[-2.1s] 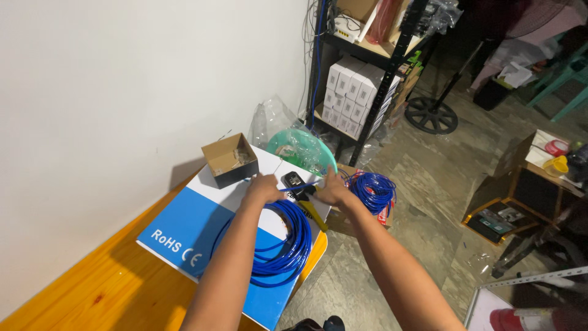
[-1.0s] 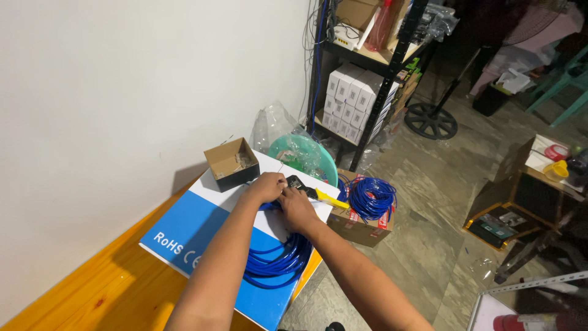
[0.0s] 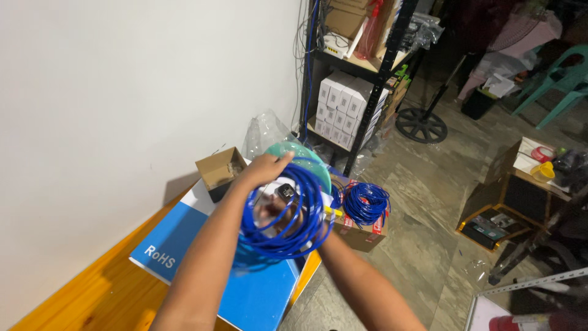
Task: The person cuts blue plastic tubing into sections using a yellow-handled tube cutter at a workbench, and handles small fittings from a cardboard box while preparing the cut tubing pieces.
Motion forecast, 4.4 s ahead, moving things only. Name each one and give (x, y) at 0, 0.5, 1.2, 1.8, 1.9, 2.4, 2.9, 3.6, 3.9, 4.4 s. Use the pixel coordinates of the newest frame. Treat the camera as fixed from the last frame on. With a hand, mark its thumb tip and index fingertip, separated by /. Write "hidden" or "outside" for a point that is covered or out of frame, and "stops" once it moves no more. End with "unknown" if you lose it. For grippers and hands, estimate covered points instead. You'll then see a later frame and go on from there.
coil of blue tubing: (284, 211) (265, 244) stops
yellow-handled cutter: (296, 198) (296, 198) (296, 198) (296, 198) (306, 206) (353, 209) (351, 188) (331, 182) (328, 187) (326, 183)
left hand: (292, 154)/(278, 172) (270, 192)/(253, 212) (312, 191)/(311, 189) (310, 185)/(309, 184) (311, 184)/(309, 184) (311, 181)/(310, 179) (312, 184)/(312, 182) (314, 186)/(313, 183) stops
right hand: (270, 196)/(263, 197) (315, 183)/(312, 186) (324, 188)/(322, 188) (302, 234)/(322, 197) (301, 241)/(320, 205) (354, 219)/(345, 209) (355, 207)/(343, 193) (333, 207)/(323, 206) (329, 208)/(322, 209) (323, 205)/(323, 206)

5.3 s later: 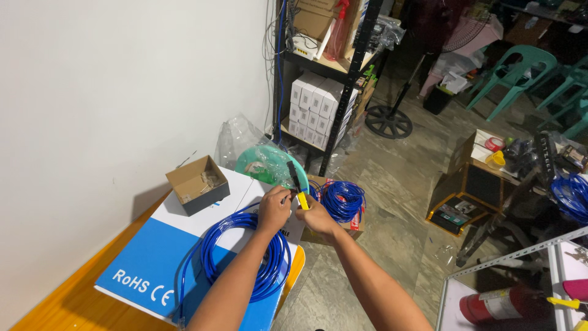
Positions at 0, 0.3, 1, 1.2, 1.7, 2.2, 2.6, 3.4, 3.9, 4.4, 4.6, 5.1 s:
yellow-handled cutter: (300, 191) (300, 191) (301, 191) (302, 191) (302, 190) (303, 190) (300, 193) (307, 198) (294, 213) (288, 216) stops
right hand: (297, 214)/(295, 201) (298, 212)/(296, 204) (300, 210)/(300, 210) (299, 208)/(300, 210) (301, 207)/(303, 210) (304, 209)/(308, 196) (310, 208)/(310, 185) (302, 216)/(321, 194) (288, 226)/(294, 197) (302, 183)/(298, 186) (300, 179)/(297, 185) (296, 183)/(294, 190)

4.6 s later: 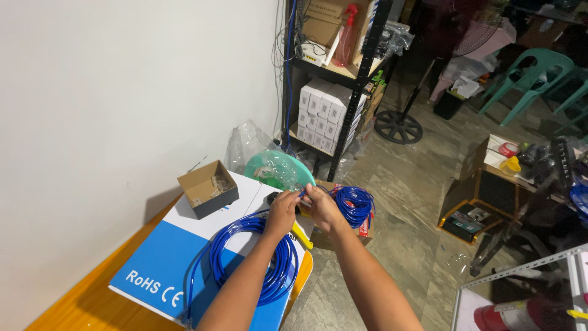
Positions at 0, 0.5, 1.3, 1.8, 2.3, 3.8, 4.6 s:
right hand: (308, 184)/(305, 190) (304, 188)/(303, 195) (306, 191)/(305, 190) (306, 187)/(299, 187) (305, 189)/(300, 189) (302, 204)/(299, 195) (309, 200)/(307, 195)

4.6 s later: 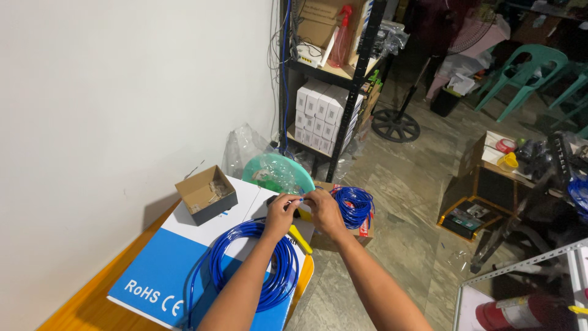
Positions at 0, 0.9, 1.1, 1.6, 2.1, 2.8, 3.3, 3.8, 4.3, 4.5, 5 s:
left hand: (298, 201)/(299, 198) (296, 205)/(296, 205) (297, 206)/(297, 206) (298, 208)/(297, 207) (299, 210)/(299, 206) (301, 212)/(302, 210) (303, 214)/(303, 211) (305, 218)/(305, 215) stops
right hand: (308, 202)/(306, 197) (303, 206)/(304, 205) (307, 208)/(306, 206) (309, 210)/(305, 208) (308, 211)/(307, 205) (313, 214)/(310, 212) (311, 216)/(310, 212) (313, 222)/(310, 218) (311, 219)/(308, 211) (309, 218)/(310, 216) (318, 220)/(318, 218)

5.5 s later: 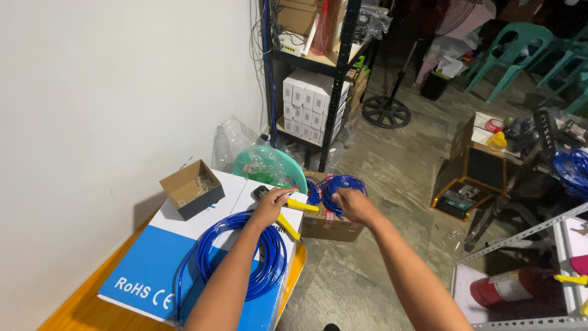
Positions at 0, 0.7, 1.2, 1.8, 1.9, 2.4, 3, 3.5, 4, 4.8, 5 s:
left hand: (287, 197)/(293, 190) (287, 195)/(289, 192) (285, 193)/(286, 180) (285, 191)/(284, 176) (286, 192)/(286, 178) (288, 195)/(288, 179) (285, 196)/(287, 178) (283, 193)/(283, 173) (280, 189)/(282, 180) (284, 192)/(283, 185) (283, 189)/(285, 189)
right hand: (334, 196)/(338, 197) (297, 195)/(296, 184) (290, 190)/(291, 183) (288, 189)/(292, 177) (289, 190)/(293, 179) (290, 194)/(289, 183) (291, 208)/(280, 185) (298, 196)/(294, 183) (292, 195)/(290, 189) (289, 190)/(289, 181) (289, 190)/(288, 183)

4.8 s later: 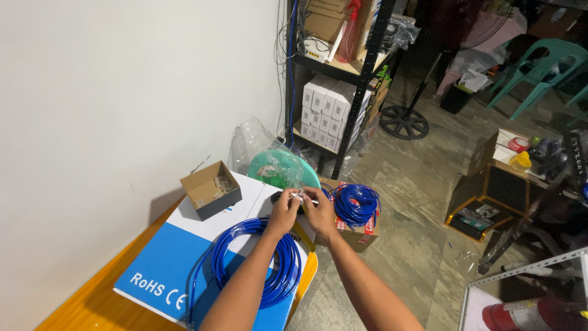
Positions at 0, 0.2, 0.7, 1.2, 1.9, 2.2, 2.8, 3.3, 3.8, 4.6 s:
yellow-handled cutter: (299, 222) (299, 222) (299, 222) (299, 222) (299, 222) (299, 222) (299, 222) (316, 221) (353, 210) (332, 208)
left hand: (298, 198)/(297, 191) (297, 195)/(299, 195) (295, 193)/(298, 187) (293, 199)/(296, 185) (297, 198)/(300, 190) (299, 199)/(300, 196) (301, 199)/(302, 197) (303, 201)/(303, 200) (320, 212)/(320, 213) (324, 213)/(324, 213)
right hand: (304, 197)/(304, 188) (303, 197)/(302, 190) (299, 200)/(297, 198) (302, 198)/(302, 195) (305, 206)/(298, 196) (313, 200)/(308, 190) (313, 200)/(320, 191) (321, 239)/(326, 214) (347, 221)/(342, 223) (336, 228)/(324, 223)

